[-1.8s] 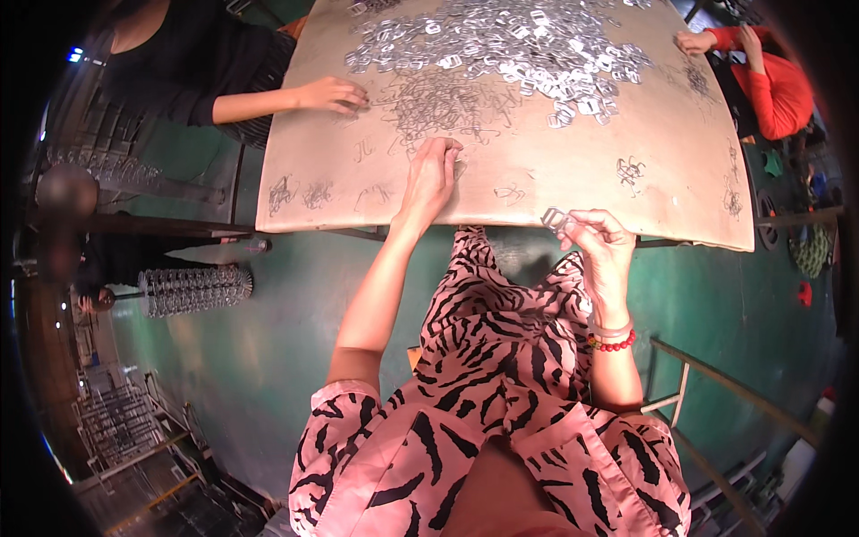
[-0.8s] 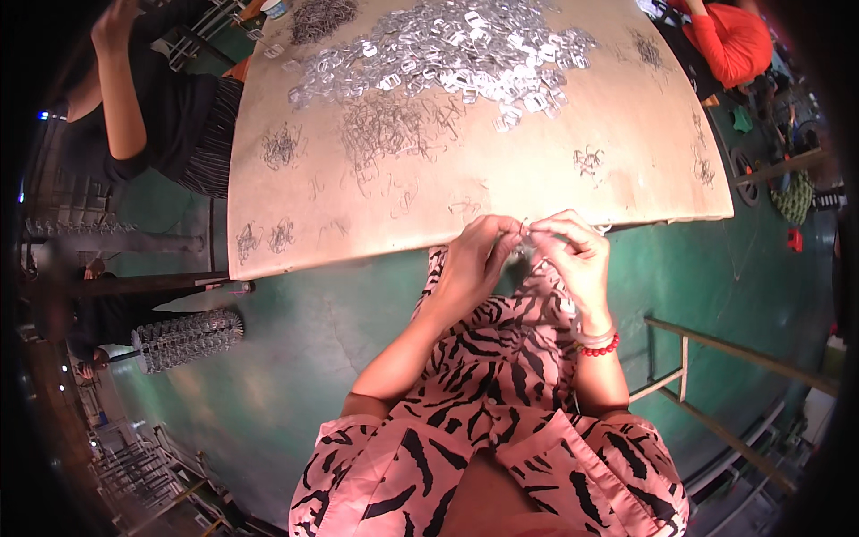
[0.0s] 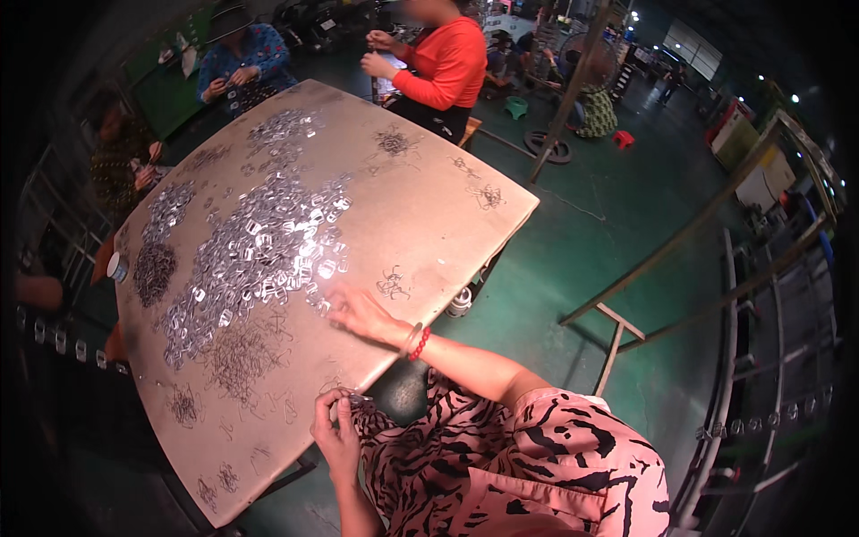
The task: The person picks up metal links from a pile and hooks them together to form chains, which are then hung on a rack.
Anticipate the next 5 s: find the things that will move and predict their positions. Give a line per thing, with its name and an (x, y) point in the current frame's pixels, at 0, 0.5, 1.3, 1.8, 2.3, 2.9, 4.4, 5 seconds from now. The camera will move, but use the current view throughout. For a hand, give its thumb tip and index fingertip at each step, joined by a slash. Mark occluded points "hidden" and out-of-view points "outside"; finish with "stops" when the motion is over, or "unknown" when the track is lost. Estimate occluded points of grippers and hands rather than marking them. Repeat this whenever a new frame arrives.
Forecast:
chain of metal links and hooks: (356, 400) (331, 391) (369, 400) (369, 405) (365, 401) (362, 402) (366, 396) (364, 394)
left hand: (345, 396)/(346, 395) (336, 397)/(333, 393) (282, 414)/(276, 413) (352, 406)/(346, 400) (354, 400)/(352, 396) (354, 398)/(351, 393) (353, 392)/(350, 389) (350, 385)/(351, 385)
right hand: (334, 310)/(328, 303) (345, 381)/(332, 372) (379, 387)/(368, 376) (377, 393)/(371, 385) (365, 372)/(350, 344) (337, 299)/(329, 288) (367, 384)/(361, 374) (353, 314)/(348, 308)

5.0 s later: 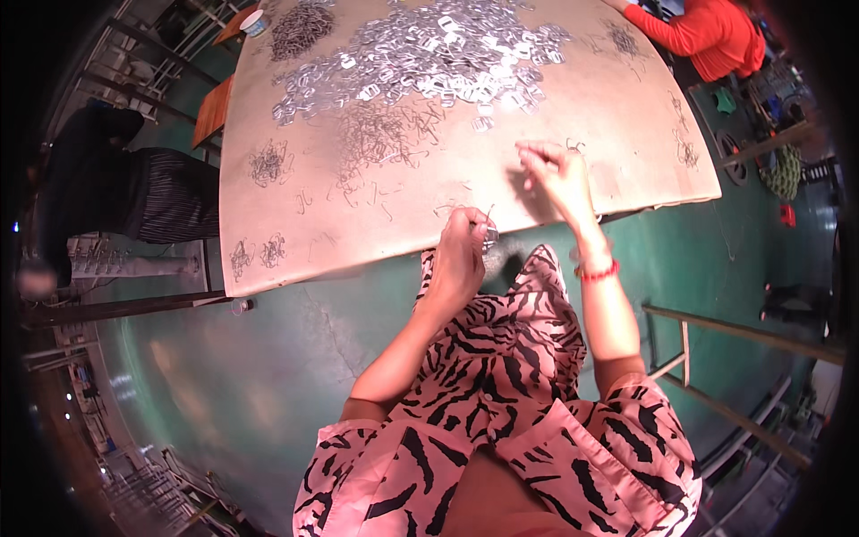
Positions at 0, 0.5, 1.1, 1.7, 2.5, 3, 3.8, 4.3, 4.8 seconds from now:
chain of metal links and hooks: (489, 240) (482, 242) (497, 239) (489, 232) (483, 246) (536, 223) (496, 242) (495, 245) (505, 244)
silver metal link: hidden hidden (486, 179) (499, 212) (501, 220) hidden hidden hidden hidden
silver metal link: hidden hidden hidden hidden hidden hidden hidden (516, 114) (505, 151)
left hand: (481, 223)/(481, 223) (472, 228)/(472, 224) (486, 214)/(484, 212) (413, 191)/(408, 183) (453, 159)/(451, 157) (526, 215)/(520, 204) (491, 238)/(491, 235) (489, 237)/(489, 233) (501, 233)/(501, 228)
right hand: (522, 156)/(518, 148) (513, 102)/(507, 88) (503, 181)/(496, 168) (517, 216)/(513, 202) (516, 221)/(515, 204) (541, 212)/(542, 201) (508, 121)/(492, 107) (515, 146)/(510, 130) (515, 158)/(511, 156)

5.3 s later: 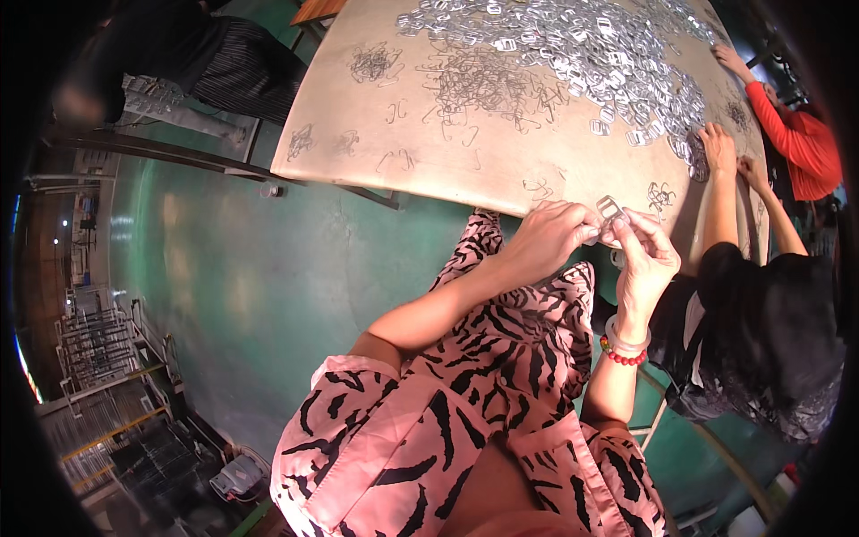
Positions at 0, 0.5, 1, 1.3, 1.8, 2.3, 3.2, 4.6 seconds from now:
chain of metal links and hooks: (601, 231) (579, 221) (597, 244) (603, 231) (595, 227) (595, 225) (586, 224) (592, 242)
silver metal link: (608, 208) (586, 216) (601, 225) hidden hidden hidden hidden hidden
silver metal link: hidden hidden hidden hidden hidden (619, 151) (605, 213) hidden
left hand: (592, 232)/(592, 220) (471, 144)/(463, 142) (594, 231)/(593, 224) (602, 229)/(606, 221) (587, 220)/(592, 213) (589, 215)/(596, 210) (446, 135)/(444, 132) (596, 225)/(598, 223)
right hand: (619, 224)/(624, 212) (598, 231)/(602, 217) (605, 234)/(609, 222) (612, 235)/(620, 224) (654, 169)/(650, 147) (625, 164)/(628, 151) (619, 227)/(623, 211) (644, 217)/(641, 205)

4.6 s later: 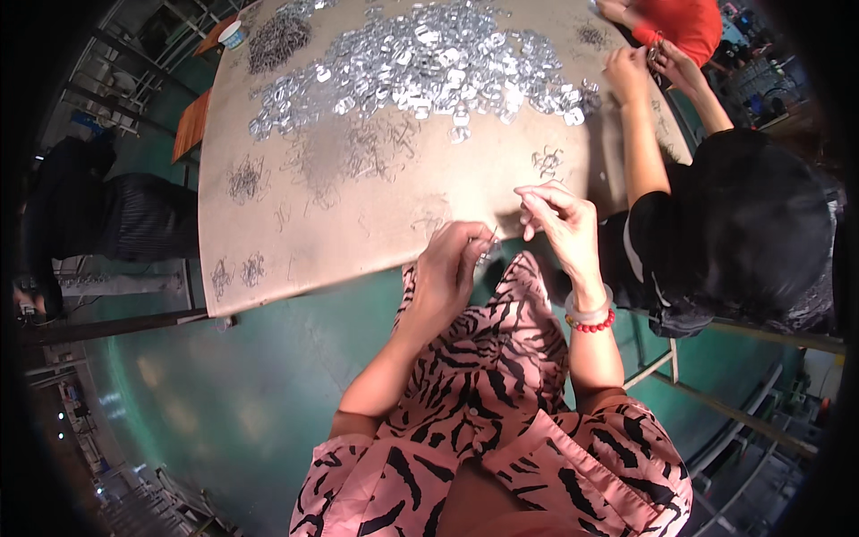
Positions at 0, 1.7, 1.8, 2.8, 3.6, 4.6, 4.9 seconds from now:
chain of metal links and hooks: (483, 256) (491, 244) (492, 244) (491, 266) (483, 267) (482, 281) (477, 272)
left hand: (479, 239)/(480, 236) (369, 170)/(364, 170) (368, 170)/(363, 171) (375, 161)/(376, 160) (369, 172)/(368, 162) (415, 407)/(426, 410) (424, 415)/(426, 417)
right hand: (526, 201)/(518, 191) (520, 236)/(522, 227) (521, 237)/(522, 228) (524, 257)/(527, 244) (498, 268)/(500, 257) (530, 257)/(534, 245) (523, 251)/(530, 240)

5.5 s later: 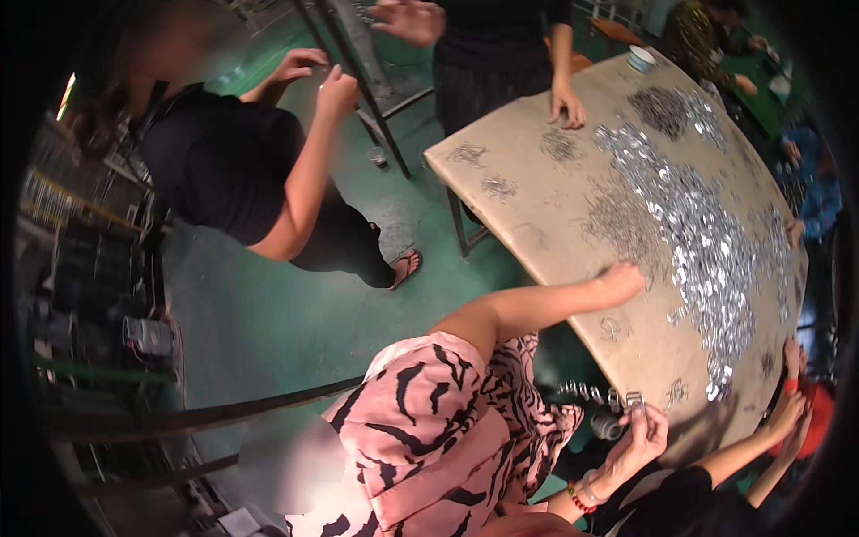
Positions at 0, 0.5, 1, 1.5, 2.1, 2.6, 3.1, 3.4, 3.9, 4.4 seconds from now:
chain of metal links and hooks: (601, 395) (589, 381) (604, 389) (620, 399) (628, 388) (640, 370) (623, 377) (614, 383) (615, 387) (614, 392)
silver metal link: (675, 318) (675, 318) (675, 318) (675, 318) (668, 315) (653, 358) (649, 379) (640, 382) (640, 389) (635, 390)
left hand: (624, 288)/(625, 284) (622, 280)/(629, 269) (634, 299)/(629, 305) (625, 393)/(630, 386) (630, 379)/(632, 377) (637, 369)/(640, 365) (616, 335)/(626, 325) (611, 264)/(606, 258) (598, 267)/(605, 258) (638, 302)/(641, 298)
right hand: (637, 408)/(642, 407) (632, 401)/(637, 399) (620, 403)/(631, 396) (624, 398)/(632, 395) (669, 321)/(678, 315) (653, 369)/(660, 359) (648, 391)/(657, 383) (639, 393)/(646, 385) (637, 399)/(645, 391) (633, 401)/(645, 391)

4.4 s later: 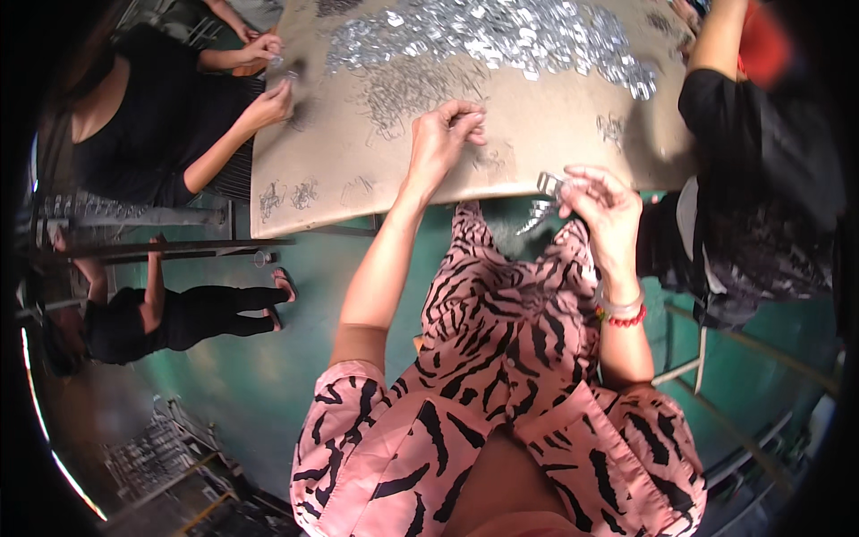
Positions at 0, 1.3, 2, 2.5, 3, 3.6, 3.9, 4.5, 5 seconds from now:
chain of metal links and hooks: (542, 204) (533, 188) (572, 197) (565, 167) (553, 180) (513, 227) (529, 207) (566, 188) (618, 222)
silver metal link: hidden hidden (544, 77) (565, 139) (574, 154) (557, 184) (569, 155) hidden hidden
left hand: (476, 119)/(477, 112) (546, 158)/(545, 150) (568, 195)/(566, 187) (565, 167)/(559, 160) (512, 153)/(506, 133) (449, 115)/(442, 100) (511, 107)/(507, 107) (571, 175)/(571, 164) (612, 129)/(618, 124)
right hand: (567, 190)/(567, 171) (602, 88)/(601, 64) (552, 59)/(553, 47) (580, 151)/(579, 130) (585, 169)/(587, 157) (570, 183)/(569, 169) (577, 162)/(578, 144) (574, 187)/(576, 170) (729, 220)/(730, 220)

